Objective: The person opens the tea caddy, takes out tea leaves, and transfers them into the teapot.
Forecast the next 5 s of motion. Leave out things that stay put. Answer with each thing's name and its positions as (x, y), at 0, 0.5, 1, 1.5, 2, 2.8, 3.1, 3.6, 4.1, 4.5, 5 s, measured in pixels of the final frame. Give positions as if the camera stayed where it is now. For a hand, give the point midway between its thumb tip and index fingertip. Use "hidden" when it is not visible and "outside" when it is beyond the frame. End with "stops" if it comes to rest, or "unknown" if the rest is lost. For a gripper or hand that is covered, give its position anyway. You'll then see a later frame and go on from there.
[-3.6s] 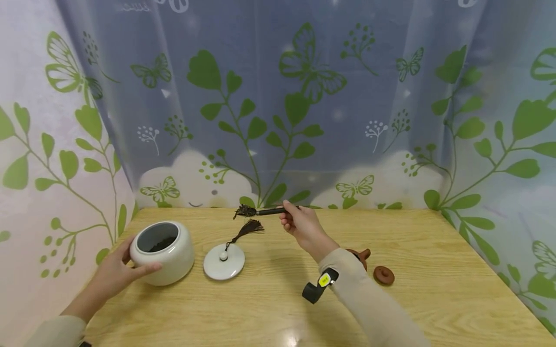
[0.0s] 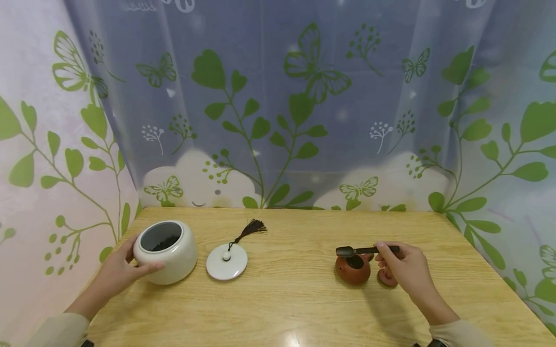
dark wooden tea scoop: (365, 251) (319, 255) (293, 267) (288, 274) (287, 276) (289, 278) (295, 278) stops
left hand: (160, 243) (160, 242) (160, 243) (160, 243) (160, 243) (160, 243) (157, 240) (204, 222) (286, 232) (336, 248) (355, 260)
right hand: (370, 244) (327, 248) (302, 263) (298, 276) (298, 279) (298, 278) (305, 267) (341, 249) (375, 256) (384, 268) (383, 269)

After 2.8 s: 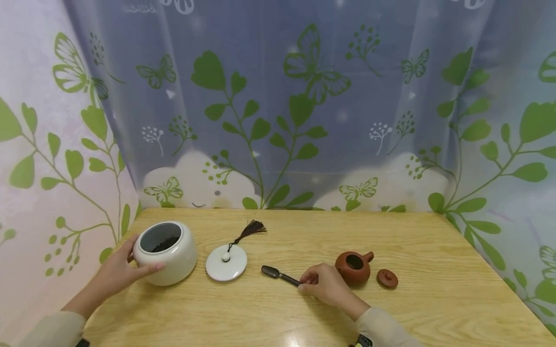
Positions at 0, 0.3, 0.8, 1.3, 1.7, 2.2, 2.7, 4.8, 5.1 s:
small red-brown clay teapot lid: (387, 279) (387, 279) (387, 279) (387, 279) (387, 279) (386, 278) (385, 277) (354, 261) (354, 261)
left hand: (160, 244) (156, 241) (204, 223) (285, 232) (335, 249) (355, 260) (350, 259) stops
right hand: (298, 279) (304, 268) (341, 250) (375, 257) (384, 268) (383, 270) (382, 271) (352, 254) (351, 254)

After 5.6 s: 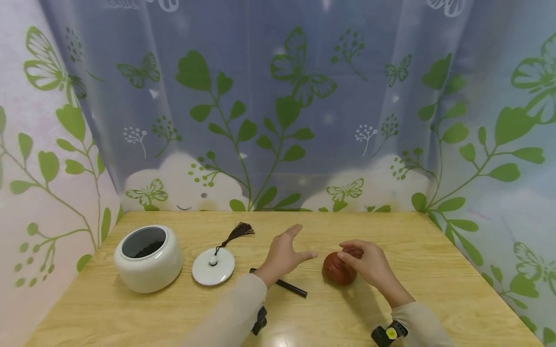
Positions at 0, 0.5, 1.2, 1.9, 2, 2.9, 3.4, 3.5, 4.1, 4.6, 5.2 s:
white ceramic caddy lid with tassel: (213, 266) (213, 266) (213, 266) (208, 267) (209, 267) (208, 267) (192, 251) (188, 248) (162, 237) (146, 239) (140, 239)
left hand: (307, 235) (253, 212) (166, 217) (141, 243) stops
right hand: (336, 246) (300, 238) (235, 249) (213, 256) (214, 257) (214, 255) (200, 241) (197, 237) (174, 226) (159, 227) (150, 226)

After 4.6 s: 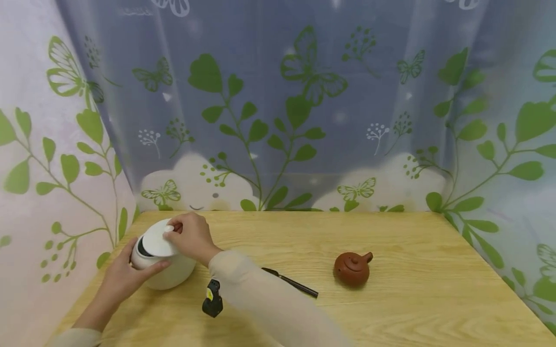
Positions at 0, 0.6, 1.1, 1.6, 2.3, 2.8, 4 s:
white ceramic caddy lid with tassel: (161, 238) (155, 238) (151, 239) (148, 241) stops
right hand: (173, 226) (165, 225) (160, 226) (158, 227) (158, 231) stops

